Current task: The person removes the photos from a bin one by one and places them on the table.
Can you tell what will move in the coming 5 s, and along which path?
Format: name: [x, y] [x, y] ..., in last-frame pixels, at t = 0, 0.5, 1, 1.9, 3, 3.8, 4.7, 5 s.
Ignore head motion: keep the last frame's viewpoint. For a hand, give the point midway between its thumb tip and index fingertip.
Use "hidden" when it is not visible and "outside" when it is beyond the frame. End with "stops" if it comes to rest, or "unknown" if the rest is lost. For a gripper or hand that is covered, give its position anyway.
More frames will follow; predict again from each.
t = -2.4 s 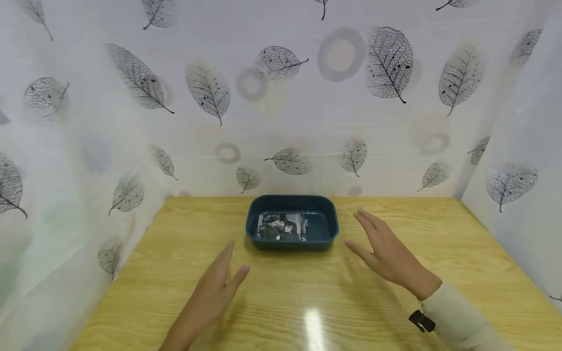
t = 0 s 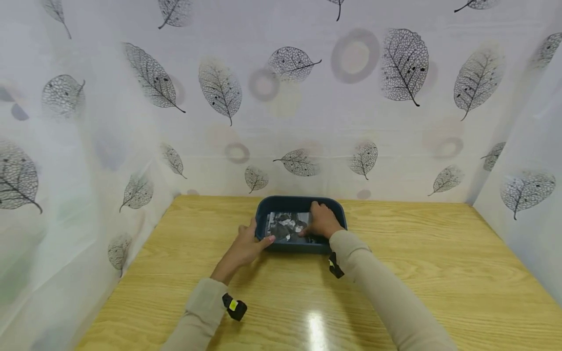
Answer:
black-and-white photo of people in dark clothes: [290, 227] [292, 226] [297, 224] [320, 209] [388, 223] [387, 243] [384, 251] [385, 252]
right hand: [304, 224] [306, 218] [309, 212] [333, 194] [400, 211] [396, 231] [395, 238] [395, 238]

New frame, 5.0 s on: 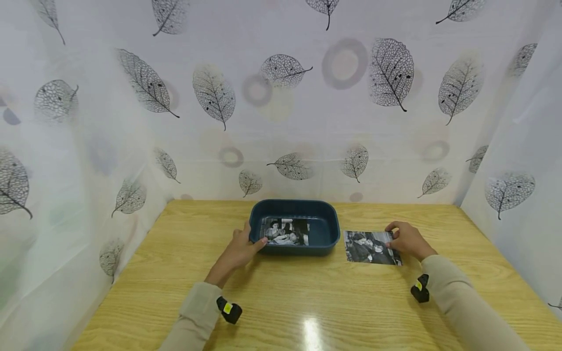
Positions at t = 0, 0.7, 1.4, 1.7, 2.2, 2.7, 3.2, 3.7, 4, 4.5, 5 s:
black-and-white photo of seated people in light clothes: [285, 232] [285, 232] [285, 232] [285, 232] [285, 231] [284, 230] [285, 228] [286, 227] [287, 226] [292, 220] [318, 212]
right hand: [386, 239] [378, 218] [323, 208] [307, 217] [298, 227] [299, 229] [302, 221] [302, 216] [302, 213] [307, 207] [334, 199]

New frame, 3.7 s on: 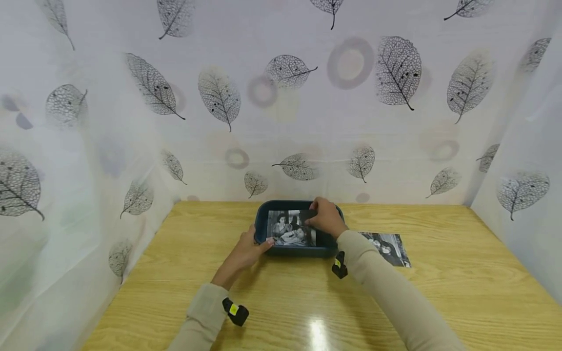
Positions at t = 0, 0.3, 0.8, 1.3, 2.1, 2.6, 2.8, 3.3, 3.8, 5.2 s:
black-and-white photo of seated people in light clothes: [292, 228] [292, 227] [298, 221] [325, 213] [393, 217] [428, 230] [437, 236] [450, 250] [447, 255] hidden
right hand: [308, 217] [308, 214] [312, 208] [340, 200] [404, 203] [436, 217] [448, 222] [459, 234] [458, 242] unknown

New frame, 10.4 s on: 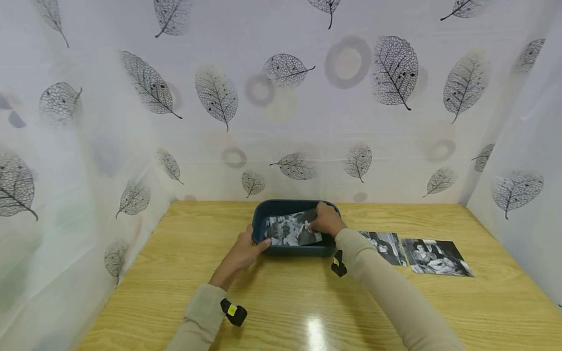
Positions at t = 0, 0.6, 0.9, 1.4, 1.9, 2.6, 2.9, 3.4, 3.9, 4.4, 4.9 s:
black-and-white photo of a group scene: [293, 228] [296, 225] [303, 221] [317, 213] [326, 228] [326, 263] [328, 272] [326, 281] stops
right hand: [312, 223] [315, 214] [318, 208] [336, 204] [348, 219] [352, 253] [351, 262] [348, 274] [349, 279] [349, 280] [344, 253]

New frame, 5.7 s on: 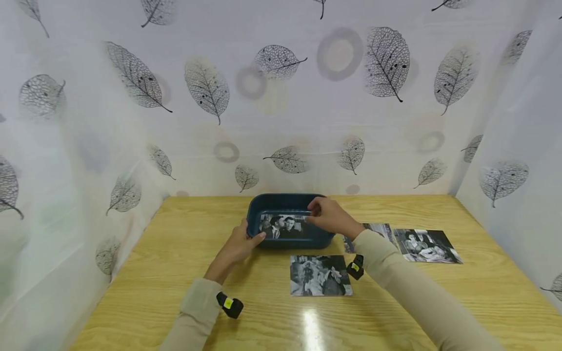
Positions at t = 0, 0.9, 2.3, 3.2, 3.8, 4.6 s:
black-and-white photo of two men in suits: [284, 226] [283, 226] [288, 223] [300, 211] [327, 211] [374, 238]
right hand: [307, 215] [297, 227] [309, 212] [319, 197] [347, 199] [392, 225]

